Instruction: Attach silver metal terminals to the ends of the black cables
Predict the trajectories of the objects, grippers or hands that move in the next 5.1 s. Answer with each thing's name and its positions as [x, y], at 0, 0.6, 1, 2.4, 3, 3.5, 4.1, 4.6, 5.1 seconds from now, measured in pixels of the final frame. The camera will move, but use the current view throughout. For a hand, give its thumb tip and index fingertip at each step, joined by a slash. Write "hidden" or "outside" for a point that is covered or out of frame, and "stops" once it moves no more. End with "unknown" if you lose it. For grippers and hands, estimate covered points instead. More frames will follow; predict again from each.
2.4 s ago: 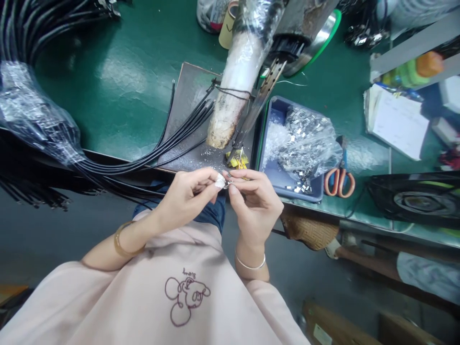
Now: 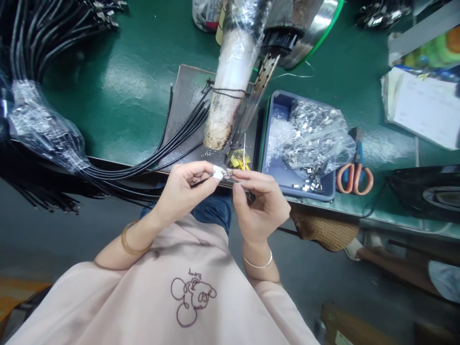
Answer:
black cable: [198, 183] [203, 171] [203, 170] [202, 171] [203, 172] [203, 173] [202, 174] [204, 178] [203, 207]
silver metal terminal: [227, 175] [227, 167] [228, 165] [227, 167] [226, 166] [226, 167] [226, 167] [231, 174] [235, 221]
thin solder wire: [244, 149] hidden hidden hidden hidden hidden hidden hidden [299, 169]
left hand: [223, 179]/[222, 183] [219, 171]/[221, 176] [219, 168]/[222, 174] [220, 169]/[223, 176] [218, 169]/[224, 172] [219, 171]/[224, 176] [219, 171]/[222, 176] [223, 177]/[220, 184] [228, 224]/[226, 227]
right hand: [233, 184]/[236, 186] [233, 174]/[233, 182] [233, 169]/[234, 176] [230, 173]/[231, 183] [230, 170]/[230, 179] [231, 170]/[230, 178] [228, 174]/[228, 181] [235, 176]/[237, 180] [322, 204]/[289, 197]

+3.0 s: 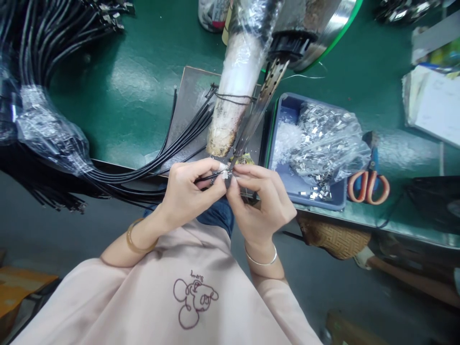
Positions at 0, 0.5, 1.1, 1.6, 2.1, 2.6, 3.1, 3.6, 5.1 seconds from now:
black cable: [205, 178] [205, 180] [204, 180] [206, 185] [204, 214] [207, 205] [204, 193] stops
silver metal terminal: [229, 173] [229, 174] [229, 174] [234, 181] [237, 230] [239, 214] [235, 183] stops
thin solder wire: hidden hidden hidden hidden [307, 179] [291, 109] hidden hidden hidden
left hand: [221, 176]/[227, 179] [222, 178]/[227, 183] [222, 178]/[225, 183] [226, 184]/[222, 191] [229, 234]/[228, 235] [235, 217]/[229, 221] [222, 191]/[217, 195] [220, 190]/[214, 201] [216, 192]/[213, 202]
right hand: [233, 177]/[232, 187] [235, 177]/[233, 186] [231, 180]/[231, 189] [239, 183]/[240, 188] [331, 219]/[295, 207] [271, 178]/[275, 183] [254, 192]/[259, 198] [237, 189]/[238, 185] [239, 190]/[239, 187]

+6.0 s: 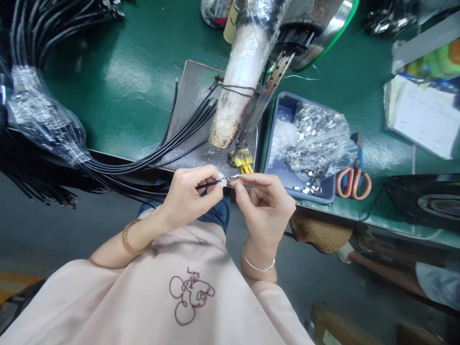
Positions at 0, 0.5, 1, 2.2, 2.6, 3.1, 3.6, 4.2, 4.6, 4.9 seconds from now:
black cable: [205, 185] [206, 186] [201, 174] [205, 171] [200, 207] hidden hidden hidden hidden hidden
black cable: hidden hidden hidden hidden hidden hidden [198, 148] [200, 183] [197, 183] [202, 179]
silver metal terminal: [235, 176] [231, 179] [229, 173] [231, 167] [219, 208] hidden hidden hidden hidden hidden
silver metal terminal: hidden hidden hidden hidden hidden hidden hidden [262, 179] [241, 177] [235, 175]
thin solder wire: hidden hidden hidden hidden hidden hidden hidden [261, 149] [251, 153] [244, 156]
left hand: [217, 183]/[215, 193] [218, 184]/[216, 194] [227, 177]/[226, 183] [224, 172]/[223, 176] [207, 205]/[211, 213] [179, 157]/[181, 147] [189, 154]/[195, 158] [221, 187]/[227, 186] [219, 183]/[219, 182] [229, 184]/[224, 188]
right hand: [237, 184]/[238, 180] [233, 184]/[233, 180] [267, 181]/[275, 178] [232, 176]/[234, 186] unknown

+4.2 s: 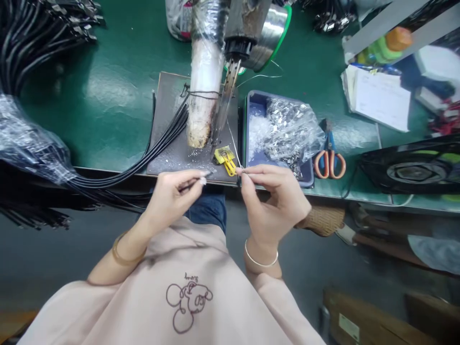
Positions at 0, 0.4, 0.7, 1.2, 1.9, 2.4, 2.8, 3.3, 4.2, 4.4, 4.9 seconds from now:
black cable: [187, 185] [183, 185] [187, 181] [192, 184] [193, 191] [191, 187] [192, 187] [187, 183] [188, 181] [188, 179] [189, 171]
silver metal terminal: [239, 172] [222, 173] [216, 172] [215, 177] [217, 176] [215, 176] [216, 178] [215, 177] [214, 172] [214, 170] [212, 164]
thin solder wire: [234, 146] [227, 150] [221, 153] [222, 155] [224, 156] [220, 155] hidden hidden [226, 152] hidden hidden
left hand: [206, 185]/[213, 184] [204, 182]/[203, 181] [211, 182]/[208, 186] [214, 181]/[214, 186] [217, 183]/[210, 189] [213, 180]/[212, 186] [212, 182]/[212, 190] [215, 179]/[206, 189] [209, 176]/[211, 182] [211, 173]/[211, 181] [208, 169]/[211, 174]
right hand: [244, 176]/[244, 183] [226, 176]/[224, 179] [221, 174]/[216, 177] [218, 176]/[215, 181] [229, 179]/[225, 183] [219, 178]/[215, 179] [217, 178]/[216, 181] [222, 181]/[220, 179] [226, 179]/[227, 179] [219, 177]/[222, 180] [217, 172]/[217, 180]

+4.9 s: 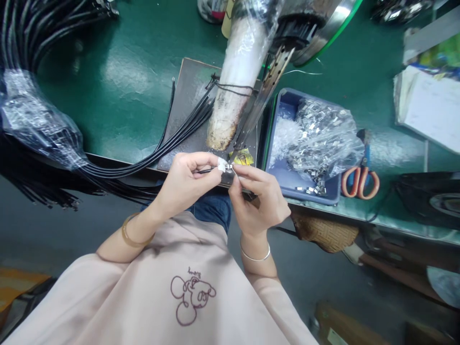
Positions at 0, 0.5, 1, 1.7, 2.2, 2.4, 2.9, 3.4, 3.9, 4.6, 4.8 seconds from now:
black cable: [203, 172] [203, 168] [203, 169] [202, 171] [203, 173] [204, 176] [198, 185] [201, 176] [200, 171] [200, 181] [201, 185]
silver metal terminal: [229, 168] [230, 166] [230, 168] [228, 166] [227, 169] [230, 172] [225, 181] [228, 167] [229, 167] [228, 176] [229, 177]
thin solder wire: hidden hidden hidden hidden [249, 149] hidden hidden hidden hidden [246, 161] hidden
left hand: [225, 172]/[227, 178] [225, 168]/[227, 176] [224, 170]/[227, 177] [224, 173]/[222, 180] [220, 170]/[220, 176] [222, 175]/[221, 183] [222, 181]/[218, 196] [223, 168]/[223, 180] [224, 166]/[224, 180] [224, 182]/[214, 203] [224, 184]/[215, 205]
right hand: [233, 176]/[233, 186] [232, 173]/[233, 182] [232, 172]/[232, 180] [231, 175]/[232, 183] [231, 177]/[232, 187] [233, 174]/[233, 179] [229, 179]/[229, 182] [232, 173]/[230, 179] [230, 175]/[230, 182] [245, 182]/[245, 184] [231, 189]/[230, 191]

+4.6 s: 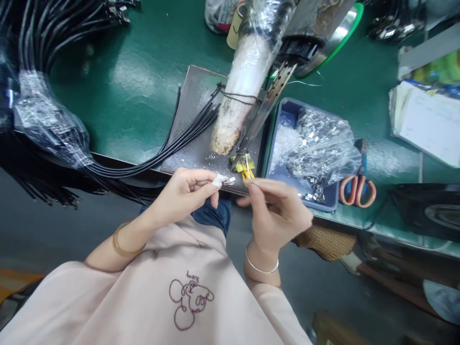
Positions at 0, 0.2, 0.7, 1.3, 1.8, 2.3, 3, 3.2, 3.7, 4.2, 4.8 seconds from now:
black cable: [203, 184] [203, 188] [159, 218] [204, 187] [209, 191] [208, 192] [209, 193] [209, 193] [208, 193] [209, 192] [206, 196]
silver metal terminal: [231, 180] [231, 180] [241, 212] [232, 184] [235, 182] [234, 183] [232, 182] [232, 182] [232, 183] [232, 183] [236, 193]
left hand: [227, 185]/[216, 205] [227, 188]/[217, 208] [233, 213]/[232, 218] [224, 193]/[221, 198] [219, 190]/[219, 196] [219, 191]/[220, 197] [217, 190]/[219, 195] [218, 190]/[219, 196] [220, 190]/[219, 196] [220, 190]/[218, 196] [224, 194]/[225, 202]
right hand: [247, 186]/[246, 189] [232, 193]/[232, 194] [278, 172]/[279, 181] [262, 185]/[267, 190] [238, 189]/[237, 189] [238, 189]/[236, 191] [234, 189]/[233, 190] [233, 188]/[233, 191] [233, 188]/[233, 190] [233, 189]/[233, 191] [242, 192]/[241, 190]

